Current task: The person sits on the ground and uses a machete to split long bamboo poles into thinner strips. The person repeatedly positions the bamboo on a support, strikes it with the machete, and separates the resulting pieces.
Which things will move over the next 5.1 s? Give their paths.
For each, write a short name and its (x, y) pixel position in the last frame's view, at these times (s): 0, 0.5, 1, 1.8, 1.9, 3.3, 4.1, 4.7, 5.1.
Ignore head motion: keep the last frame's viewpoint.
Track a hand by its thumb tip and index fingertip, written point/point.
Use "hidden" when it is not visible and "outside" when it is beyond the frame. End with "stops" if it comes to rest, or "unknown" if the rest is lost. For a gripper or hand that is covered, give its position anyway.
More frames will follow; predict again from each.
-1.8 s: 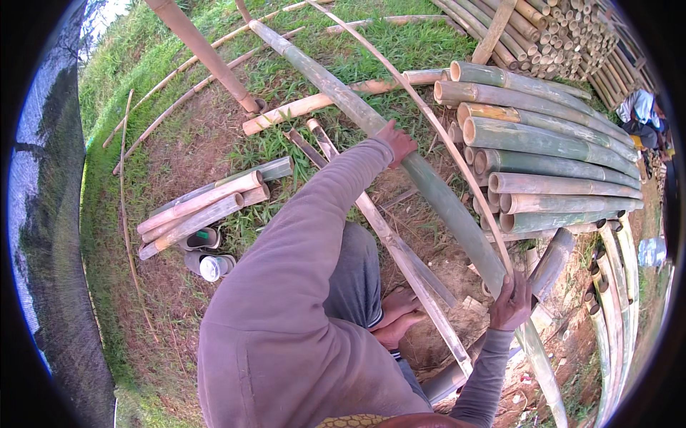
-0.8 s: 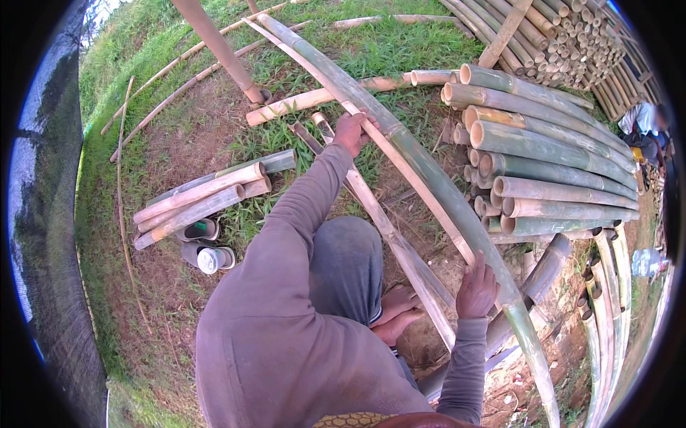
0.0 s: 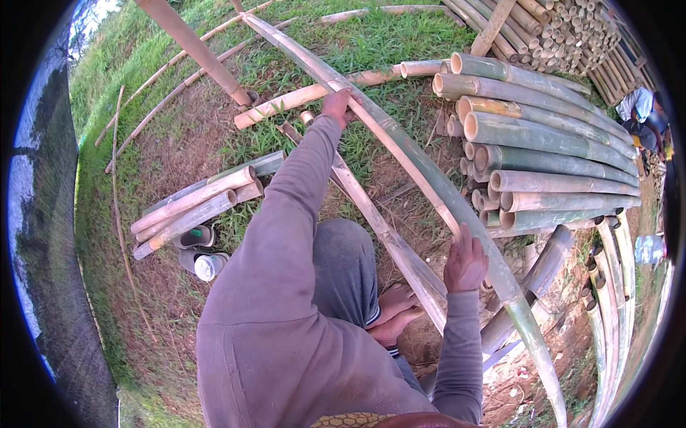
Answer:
thick green bamboo pole: (407, 148) (440, 187) (445, 205) (475, 237) (476, 238) (487, 244) stops
thin pale bamboo strip: (364, 118) (429, 158) (447, 170) (501, 244) (503, 245) (500, 253) stops
hand saw with orange handle: (501, 355) (501, 355) (501, 355) (476, 364) (478, 361) (469, 388) (465, 384) stops
left hand: (348, 91)/(352, 89) (393, 128)/(390, 105) (425, 202)/(455, 185) (482, 278)/(503, 263) (485, 279)/(505, 265) (490, 278)/(511, 264) stops
right hand: (452, 241)/(464, 224) (461, 229)/(471, 221) (460, 223)/(473, 215) (443, 368)/(452, 370) (442, 367)/(451, 368) (425, 414)/(442, 411) stops

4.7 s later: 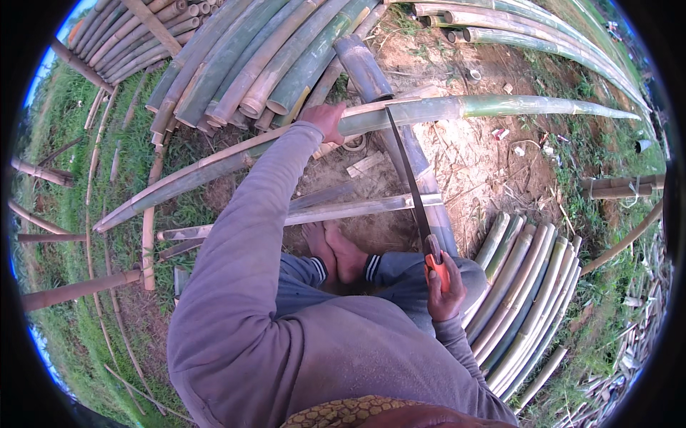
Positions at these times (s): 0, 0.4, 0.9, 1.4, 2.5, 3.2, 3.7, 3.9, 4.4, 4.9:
thick green bamboo pole: (295, 138) (293, 138) (292, 137) (290, 138) (315, 132) stops
thin pale bamboo strip: (252, 143) (250, 144) (250, 142) (247, 155) (277, 211) stops
hand saw with orange handle: (421, 217) (422, 218) (422, 218) (474, 237) (455, 150) (449, 160) (447, 157) (446, 156) (446, 165) (449, 186)
left hand: (339, 141)/(338, 113) (339, 141)/(339, 113) (340, 141)/(340, 112) (343, 141)/(344, 116) (367, 137)/(367, 112) (402, 102)/(384, 101) (410, 106)/(383, 108) stops
right hand: (435, 272)/(446, 253) (436, 271)/(447, 252) (436, 271)/(447, 252) (478, 290)/(491, 274) (458, 201)/(474, 187) (453, 205)/(467, 190) (453, 206)/(465, 190) (453, 206)/(465, 189) (456, 214)/(467, 200) (455, 232)/(468, 215)

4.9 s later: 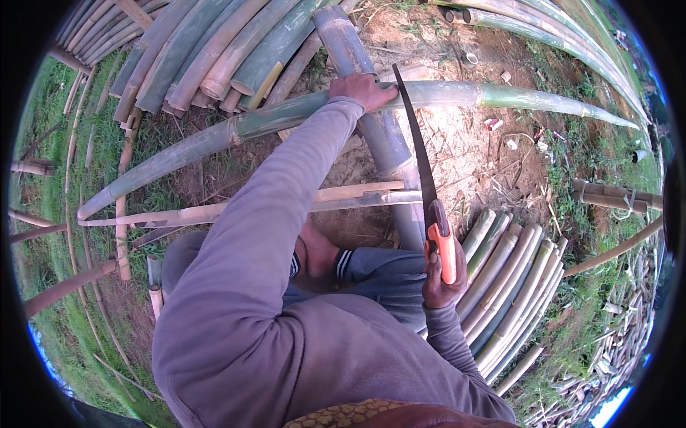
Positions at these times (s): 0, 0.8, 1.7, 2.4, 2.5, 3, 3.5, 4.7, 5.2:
thick green bamboo pole: (281, 116) (250, 124) (266, 117) (261, 121) (262, 120) (259, 120) (258, 129) stops
hand saw with orange handle: (429, 193) (414, 111) (420, 159) (427, 206) (421, 156) (425, 200) (425, 197) (417, 118) (426, 167)
left hand: (394, 92)/(368, 90) (329, 125)/(320, 99) (326, 123)/(320, 97) (326, 125)/(320, 97) (330, 126)/(323, 97) (328, 128)/(320, 101) (327, 130)/(320, 102) stops
right hand: (433, 239)/(449, 221) (425, 158)/(437, 148) (426, 212)/(442, 195) (430, 248)/(444, 230) (429, 204)/(442, 189) (430, 243)/(443, 224) (431, 251)/(443, 232) (436, 170)/(441, 170) (443, 223)/(446, 218)

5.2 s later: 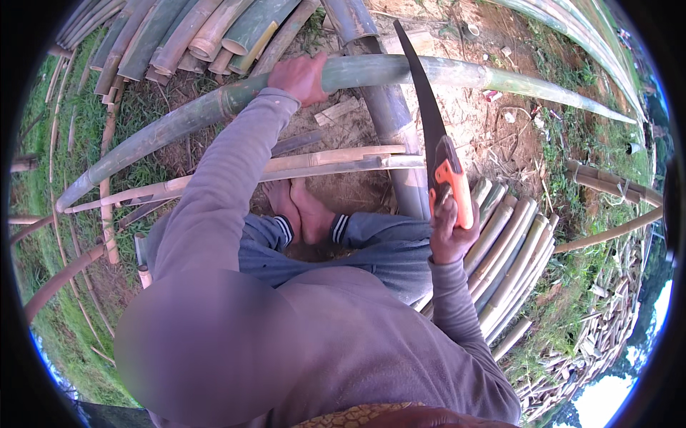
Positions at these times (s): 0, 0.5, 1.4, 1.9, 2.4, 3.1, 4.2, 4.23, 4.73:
hand saw with orange handle: (435, 131) (444, 178) (421, 60) (420, 57) (424, 73) (416, 62) (422, 63) (426, 71) (428, 62)
right hand: (451, 189)/(453, 183) (455, 231)/(457, 221) (436, 89)/(442, 92) (434, 79)/(438, 86) (435, 111)/(438, 114) (423, 90)/(430, 94) (430, 96)/(432, 104) (428, 112)/(430, 118) (425, 97)/(427, 105)

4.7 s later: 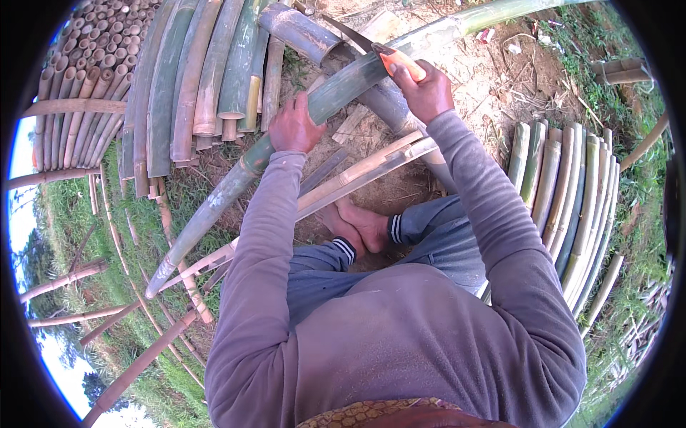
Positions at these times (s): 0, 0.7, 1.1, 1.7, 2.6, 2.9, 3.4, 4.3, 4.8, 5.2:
thick green bamboo pole: (265, 150) (263, 156) (262, 150) (265, 149) (251, 178) (247, 194) (240, 179) (294, 99) (276, 49) (211, 70)
hand saw with orange handle: (375, 49) (431, 115) (411, 72) (469, 91) (486, 181) stops
left hand: (321, 122)/(305, 93) (317, 125)/(300, 97) (318, 123)/(300, 95) (318, 127)/(300, 99) (214, 203)/(226, 210) (214, 204)/(226, 196) (241, 180)/(242, 168) (357, 106)/(332, 109) (288, 59)/(283, 59) (292, 196)/(273, 181)
right hand: (402, 78)/(411, 84) (449, 162)/(452, 152) (413, 107)/(419, 107) (460, 142)/(466, 136) (366, 106)/(348, 76) (386, 118)/(367, 83) (516, 155)/(524, 117) (541, 236)/(560, 214) (466, 242)/(473, 214) (305, 175)/(300, 187)

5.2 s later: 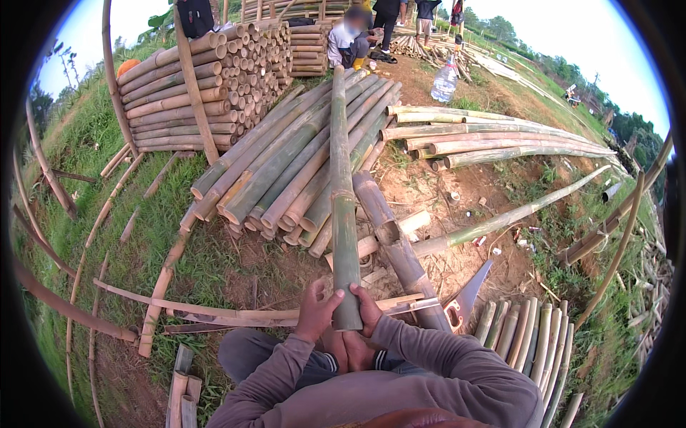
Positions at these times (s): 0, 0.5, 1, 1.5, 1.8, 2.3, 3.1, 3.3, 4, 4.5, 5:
thick green bamboo pole: (342, 187) (310, 170) (292, 145) (294, 143) (302, 146) (295, 147) stops
left hand: (340, 292)/(322, 280) (282, 285)/(266, 280) (247, 222)/(226, 208) (243, 227)/(232, 204) (240, 228)/(237, 204) (242, 224)/(234, 196) (257, 245)/(245, 220) (260, 315)/(254, 307) (279, 340)/(285, 315) (237, 320)/(259, 317) (268, 334)/(269, 311)
right hand: (352, 285)/(336, 295) (293, 258)/(290, 265) (404, 327)/(414, 317) (425, 330)/(435, 323) (425, 331)/(436, 324) (422, 333)/(433, 327) (433, 339)/(447, 331) (451, 339)/(465, 337) (393, 361)/(401, 342) (444, 337)/(454, 317) (414, 338)/(419, 311)

